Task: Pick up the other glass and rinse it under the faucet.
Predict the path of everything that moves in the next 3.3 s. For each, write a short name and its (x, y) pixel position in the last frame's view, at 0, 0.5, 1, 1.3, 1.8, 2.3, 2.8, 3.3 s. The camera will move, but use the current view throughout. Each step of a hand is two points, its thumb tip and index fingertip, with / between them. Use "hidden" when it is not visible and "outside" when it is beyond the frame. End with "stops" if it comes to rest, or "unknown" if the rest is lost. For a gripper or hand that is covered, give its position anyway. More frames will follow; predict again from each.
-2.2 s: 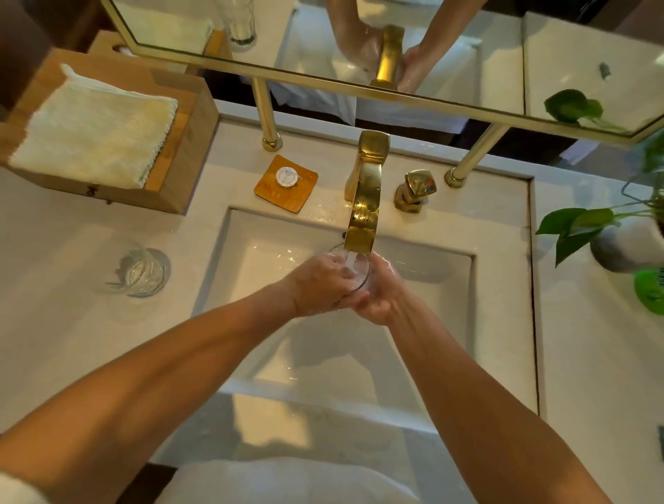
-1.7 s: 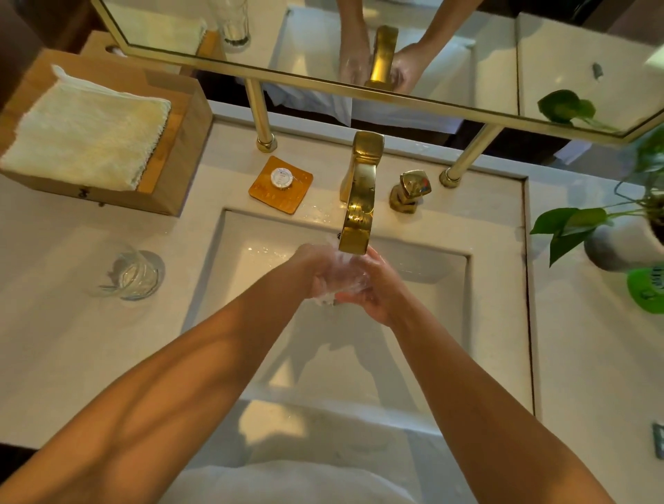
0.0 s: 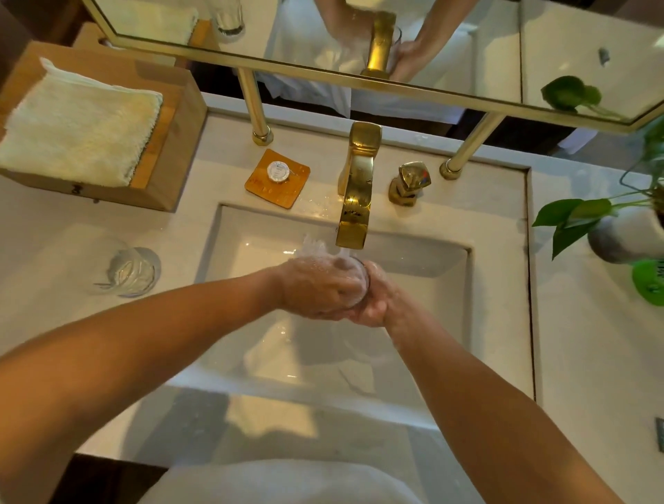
clear drinking glass: (351, 283) (352, 272) (352, 272) (348, 280) (348, 273) (356, 273) (353, 276) (348, 265)
left hand: (352, 303)/(344, 290) (376, 263)/(361, 272) (342, 252)/(350, 261) (344, 292)/(349, 291) (317, 251)/(355, 269) (362, 286)/(357, 280) (333, 284)/(334, 259) (368, 292)/(346, 240)
right hand: (346, 264)/(328, 280) (362, 252)/(338, 261) (348, 245)/(334, 251) (352, 260)/(333, 262) (353, 252)/(338, 252) (358, 250)/(349, 255) (355, 264)/(329, 263) (397, 220)/(392, 226)

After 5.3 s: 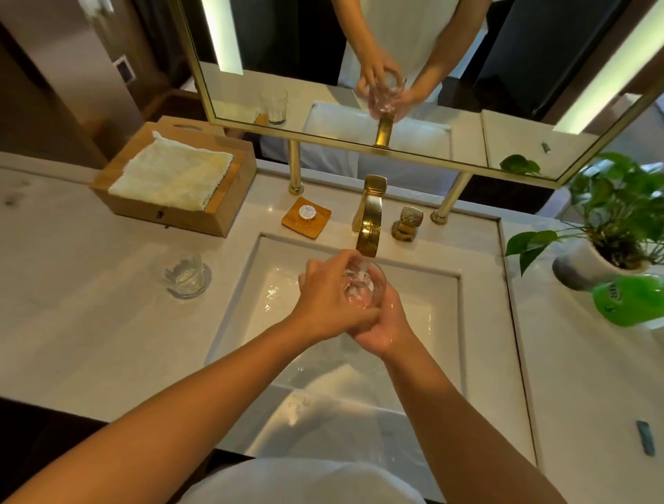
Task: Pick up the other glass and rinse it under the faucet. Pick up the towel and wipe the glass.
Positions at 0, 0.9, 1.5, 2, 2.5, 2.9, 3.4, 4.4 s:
clear drinking glass: (361, 284) (330, 275) (340, 317) (200, 313) (151, 331) (164, 329) (155, 332) (155, 332)
left hand: (383, 311)/(365, 253) (309, 303)/(319, 297) (344, 337)/(359, 291) (219, 336)/(213, 299) (162, 342)/(153, 305) (178, 338)/(168, 300) (130, 271)/(133, 270) (149, 172)/(136, 158)
right hand: (357, 268)/(336, 271) (334, 243)/(333, 250) (336, 294)/(312, 303) (246, 400)/(256, 379) (247, 402)/(269, 385) (248, 404)/(270, 389) (251, 300)/(255, 300) (183, 186)/(217, 182)

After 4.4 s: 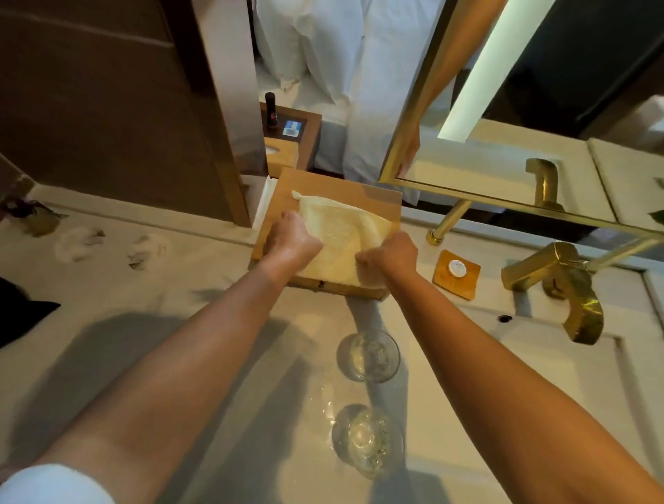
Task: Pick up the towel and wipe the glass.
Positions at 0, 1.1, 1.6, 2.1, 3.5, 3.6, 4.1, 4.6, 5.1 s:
clear drinking glass: (370, 356) (370, 356) (370, 356) (370, 356) (370, 356) (370, 354) (388, 328) (378, 321) (376, 361)
pale yellow towel: (340, 241) (473, 319) (449, 305) (457, 297) (489, 355) (489, 359) (513, 319) (410, 373) (432, 421)
left hand: (319, 240)/(297, 221) (456, 322)/(452, 250) (482, 307)/(450, 250) (482, 255)/(442, 241) (381, 402)/(361, 311) (383, 399)/(363, 314) (409, 364)/(399, 318) (393, 320)/(395, 289) (437, 400)/(434, 339)
right hand: (355, 254)/(383, 245) (462, 307)/(450, 299) (385, 330)/(373, 315) (419, 300)/(402, 286) (527, 329)/(486, 317) (526, 333)/(485, 327) (522, 302)/(500, 309) (410, 362)/(411, 375) (404, 448)/(401, 407)

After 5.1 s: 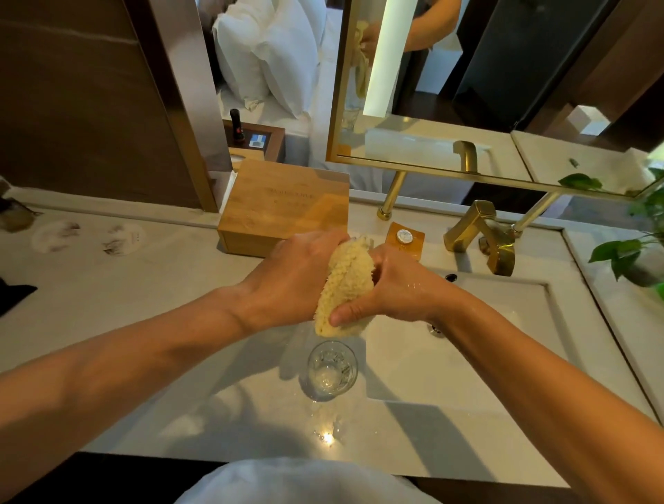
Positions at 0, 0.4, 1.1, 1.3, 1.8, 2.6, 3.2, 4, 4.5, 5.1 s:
clear drinking glass: (321, 283) (317, 311) (311, 293) (330, 277) (314, 273) (342, 274) (330, 286) (330, 312) (343, 301) (328, 344)
pale yellow towel: (348, 286) (348, 303) (345, 294) (346, 286) (340, 274) (355, 293) (354, 286) (352, 305) (367, 299) (361, 285)
left hand: (361, 290)/(356, 245) (327, 352)/(339, 321) (309, 336)/(333, 304) (325, 321)/(338, 284) (308, 312)/(342, 273) (341, 301)/(350, 251) (333, 322)/(354, 282) (321, 341)/(357, 298) (348, 310)/(373, 261) (333, 375)/(374, 382)
right hand: (332, 316)/(327, 285) (374, 336)/(364, 338) (349, 322)/(355, 328) (349, 319)/(351, 320) (339, 298)/(347, 303) (344, 327)/(341, 307) (357, 317)/(355, 315) (364, 348)/(338, 335) (358, 314)/(344, 308) (374, 337)/(382, 342)

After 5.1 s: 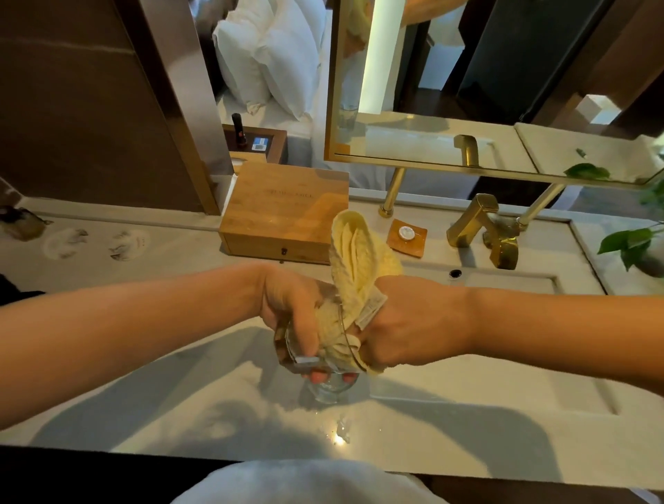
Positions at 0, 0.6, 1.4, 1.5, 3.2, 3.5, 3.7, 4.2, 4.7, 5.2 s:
clear drinking glass: (313, 337) (347, 298) (349, 204) (352, 204) hidden hidden (333, 257) (311, 236) (316, 261) (322, 293)
pale yellow towel: (356, 281) (350, 331) (359, 262) (364, 257) hidden (365, 229) (366, 242) (368, 270) (353, 225) (337, 250)
left hand: (326, 369)/(367, 376) (334, 306)/(364, 271) (374, 230)/(351, 147) (372, 232)/(363, 155) unknown
right hand: (370, 332)/(379, 337) (348, 318)/(325, 281) (409, 211)/(349, 209) (405, 211)/(353, 209) unknown

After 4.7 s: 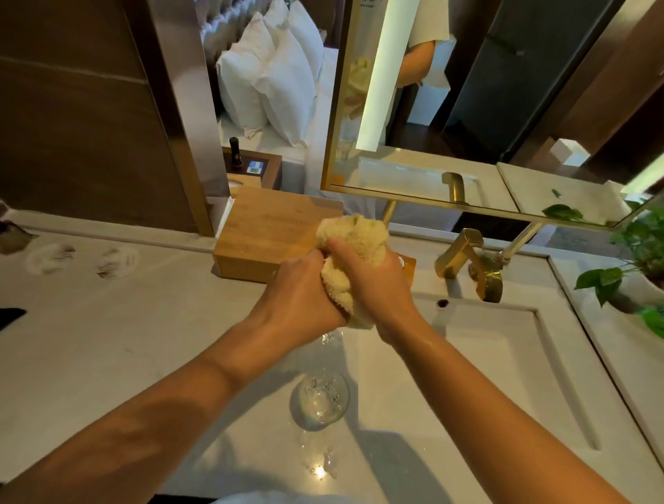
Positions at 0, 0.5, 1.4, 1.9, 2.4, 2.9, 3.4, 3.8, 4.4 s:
clear drinking glass: (323, 397) (323, 397) (323, 397) (323, 397) (323, 397) (323, 397) (325, 396) (326, 387) (317, 352)
clear drinking glass: (317, 293) (323, 326) (314, 309) (273, 284) (262, 308) (258, 302) (252, 313) stops
pale yellow towel: (352, 258) (336, 282) (366, 290) (374, 320) (376, 328) (371, 335) (385, 342) (399, 385) (344, 336)
left hand: (356, 304)/(345, 269) (336, 340)/(364, 338) (328, 335)/(315, 318) (295, 316)/(280, 272) (269, 330)/(275, 275) (266, 326)/(267, 293) (333, 376)/(336, 331) (334, 409)/(339, 366) (328, 322)/(334, 337)
right hand: (324, 239)/(332, 241) (326, 294)/(325, 277) (361, 263)/(357, 268) (369, 291)/(365, 295) (370, 298)/(367, 303) (366, 309)/(364, 311) (385, 324)/(375, 318) (422, 362)/(397, 349) (321, 341)/(328, 320)

